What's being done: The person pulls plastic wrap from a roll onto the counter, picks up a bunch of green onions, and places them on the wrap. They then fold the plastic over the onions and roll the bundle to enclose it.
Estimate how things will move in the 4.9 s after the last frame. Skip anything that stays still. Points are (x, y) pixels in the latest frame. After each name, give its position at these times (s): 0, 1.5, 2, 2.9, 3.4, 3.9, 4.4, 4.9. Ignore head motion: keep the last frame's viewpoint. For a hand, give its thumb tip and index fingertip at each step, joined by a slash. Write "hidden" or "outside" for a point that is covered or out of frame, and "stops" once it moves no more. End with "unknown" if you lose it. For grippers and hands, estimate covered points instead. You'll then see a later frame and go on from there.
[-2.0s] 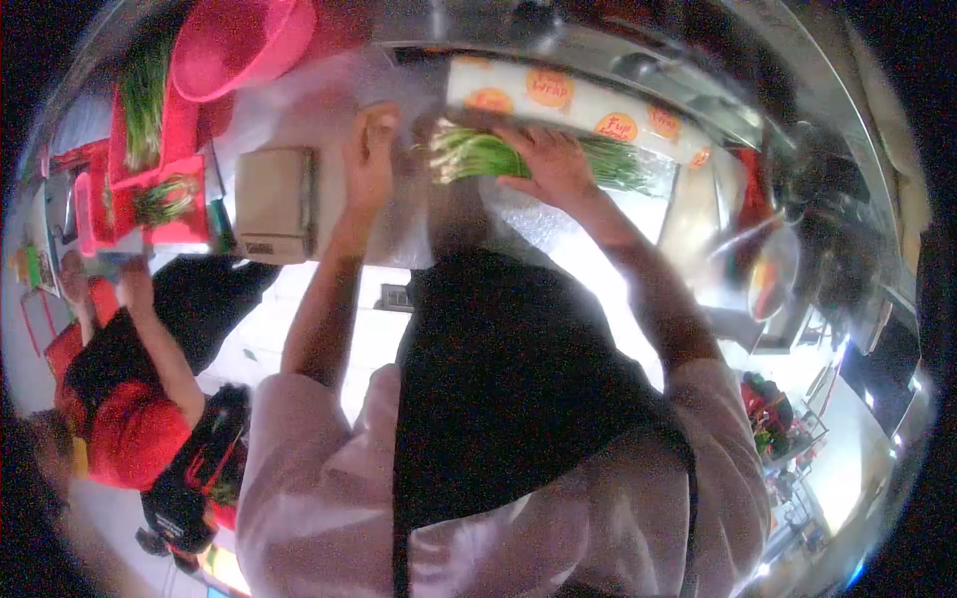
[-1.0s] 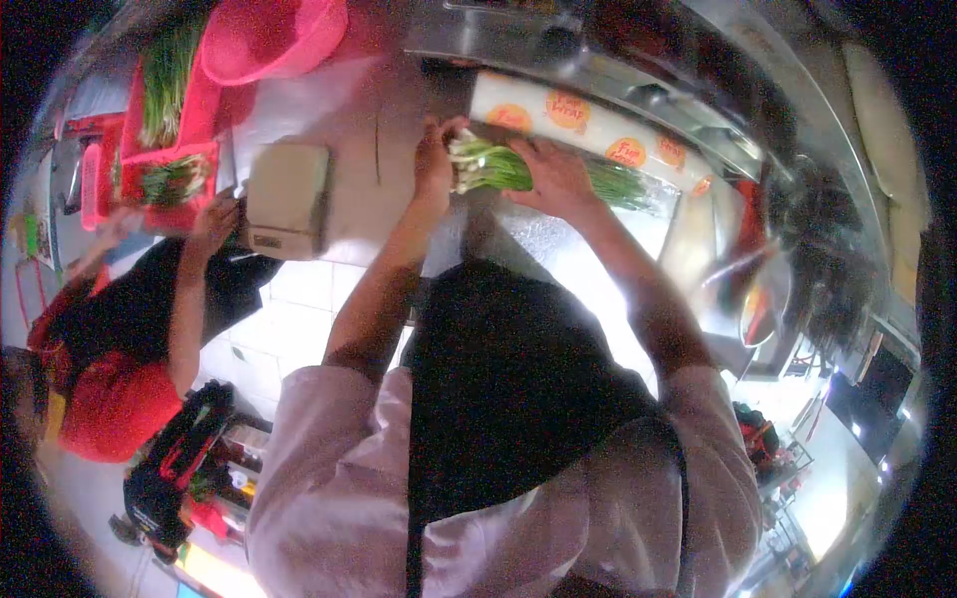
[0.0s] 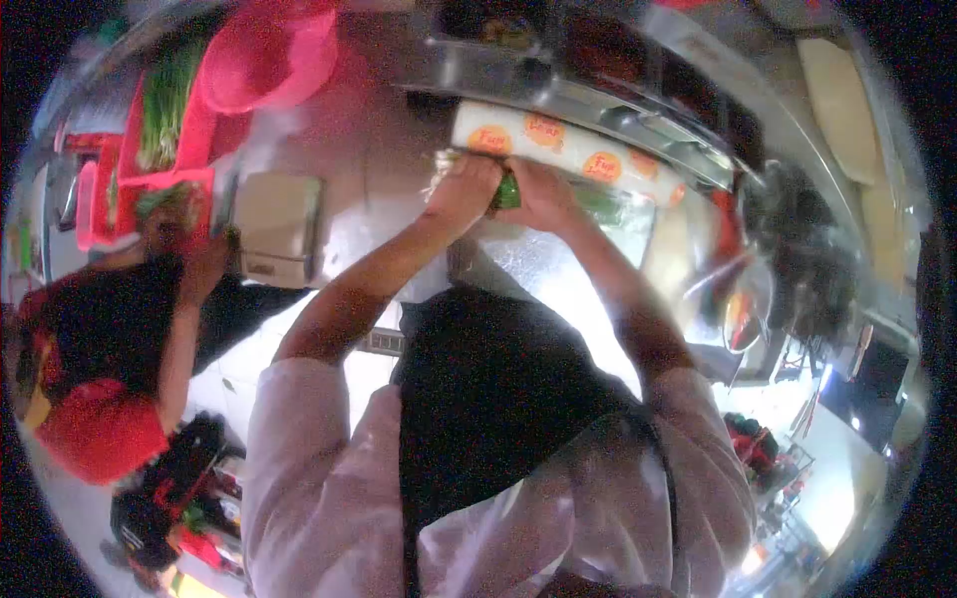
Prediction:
bunch of green onions: (531, 191) (535, 257) (537, 250) (523, 258) (529, 253) (527, 238) (510, 232) (471, 243)
white plastic wrap roll with orange logos: (574, 149) (574, 149) (574, 149) (574, 149) (574, 149) (555, 184) (535, 178) (534, 195)
left hand: (486, 184)/(492, 163) (494, 268)/(504, 221) (502, 258)/(516, 211) (505, 283)/(494, 222) (500, 267)/(500, 216) (514, 260)/(499, 204) (497, 242)/(460, 194) (453, 267)/(442, 247)
right hand: (502, 210)/(511, 159) (570, 279)/(586, 245) (573, 273)/(585, 242) (532, 280)/(549, 236) (537, 271)/(557, 229) (536, 205)/(557, 173) (522, 200)/(522, 155) (489, 265)/(458, 212)

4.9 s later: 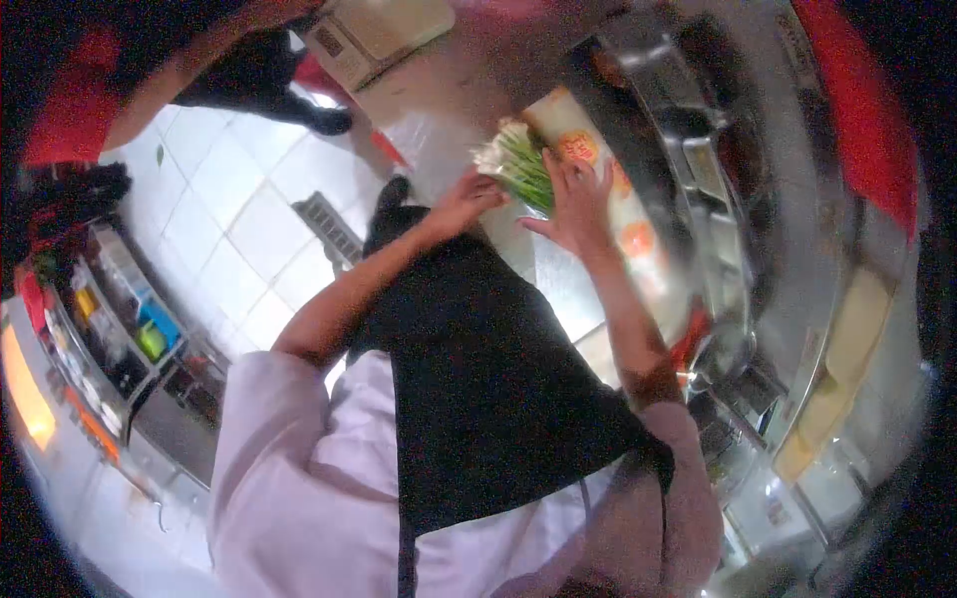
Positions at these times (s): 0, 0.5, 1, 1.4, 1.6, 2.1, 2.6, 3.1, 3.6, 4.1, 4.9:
bunch of green onions: (534, 182) (560, 189) (560, 187) (562, 178) (561, 175) (557, 165) (531, 149) (534, 150) (523, 146) (526, 150) (495, 152)
white plastic wrap roll with orange logos: (610, 194) (598, 219) (585, 245) (585, 245) hidden hidden hidden hidden hidden hidden (530, 171)
left hand: (497, 187)/(494, 166) (538, 124)/(517, 98) (530, 99)/(516, 79) (534, 99)/(535, 91) (543, 94)/(543, 88) (527, 83)/(534, 72) (516, 78)/(524, 74) (510, 75)/(520, 72) (502, 74)/(515, 72) (458, 16)/(489, 17) (435, 86)/(463, 104)
right hand: (527, 212)/(551, 150) (536, 166)/(563, 123) (549, 158)/(556, 127) (557, 148)/(564, 124) (558, 143)/(564, 119) (554, 140)/(562, 115) (525, 129)/(537, 105) (525, 133)/(541, 107) (521, 130)/(531, 96) (526, 126)/(537, 99) (468, 138)/(511, 94)

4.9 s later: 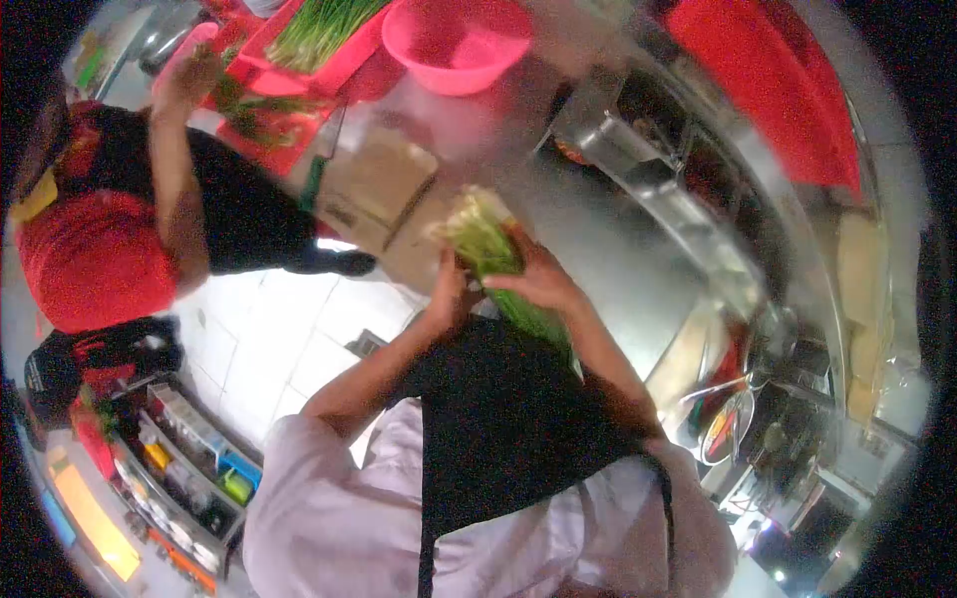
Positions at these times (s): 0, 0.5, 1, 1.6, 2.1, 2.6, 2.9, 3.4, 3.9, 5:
bunch of green onions: (508, 277) (477, 297) (481, 302) (497, 293) (499, 297) (492, 290) (497, 296) (487, 295) (485, 294) (511, 307)
white plastic wrap roll with orange logos: (541, 277) (531, 271) (531, 279) (539, 260) (520, 255) (522, 247) (526, 257) stops
left hand: (441, 237)/(468, 239) (458, 263)/(467, 259) (458, 263)/(453, 255) (481, 263)/(468, 252) (483, 286)/(430, 268) (544, 359)/(550, 343) (596, 359)/(586, 338) (568, 353)/(574, 337) (581, 349)/(577, 350) (586, 355)/(601, 337)
right hand: (483, 279)/(503, 223) (465, 290)/(476, 248) (515, 296)/(542, 260) (522, 277)/(550, 237) (568, 317)/(595, 283) (583, 309)/(591, 281) (587, 328)/(606, 292) (597, 326)/(609, 294) (594, 325)/(614, 297) (599, 320)/(620, 293)

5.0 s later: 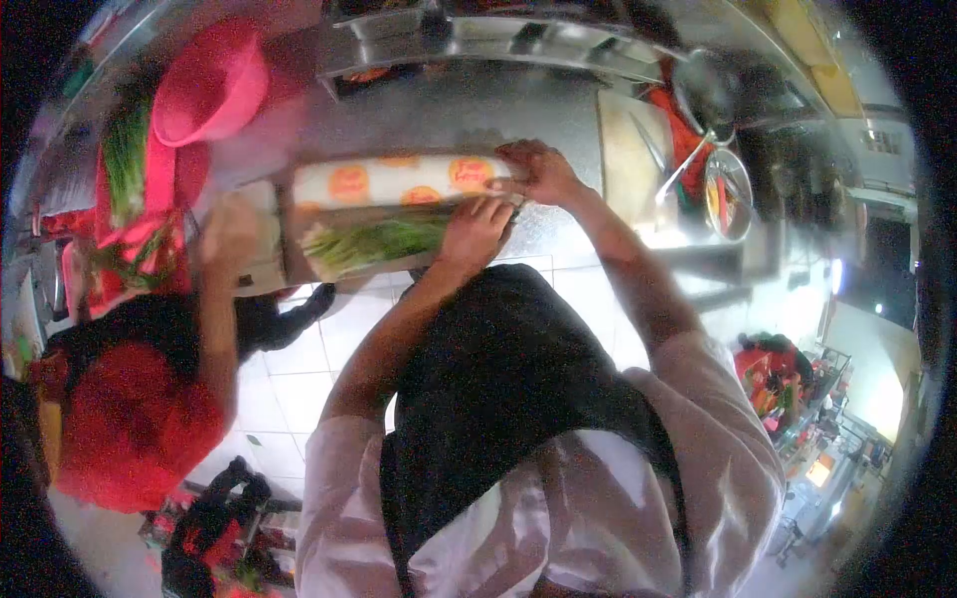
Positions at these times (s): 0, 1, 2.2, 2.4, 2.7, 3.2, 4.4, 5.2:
bunch of green onions: (407, 236) (442, 216) (444, 243) (445, 242) (434, 246) (445, 241) (445, 249) (470, 254)
white plastic wrap roll with orange logos: (407, 181) (436, 161) (454, 155) (456, 151) (472, 144) (480, 144) (472, 159) (470, 164)
left hand: (511, 223)/(510, 197) (501, 160)/(493, 122) (530, 152)/(543, 124) (555, 177)/(572, 167) (550, 184)/(550, 175) (559, 187)/(557, 178) (549, 181)/(583, 135) (529, 207)/(552, 182)
right hand: (496, 183)/(501, 145) (511, 175)/(501, 181) (539, 211)/(531, 209) (547, 196)/(539, 198) (548, 190)/(536, 198) (560, 193)/(552, 198) (547, 197)/(540, 202) (546, 210)/(544, 216)

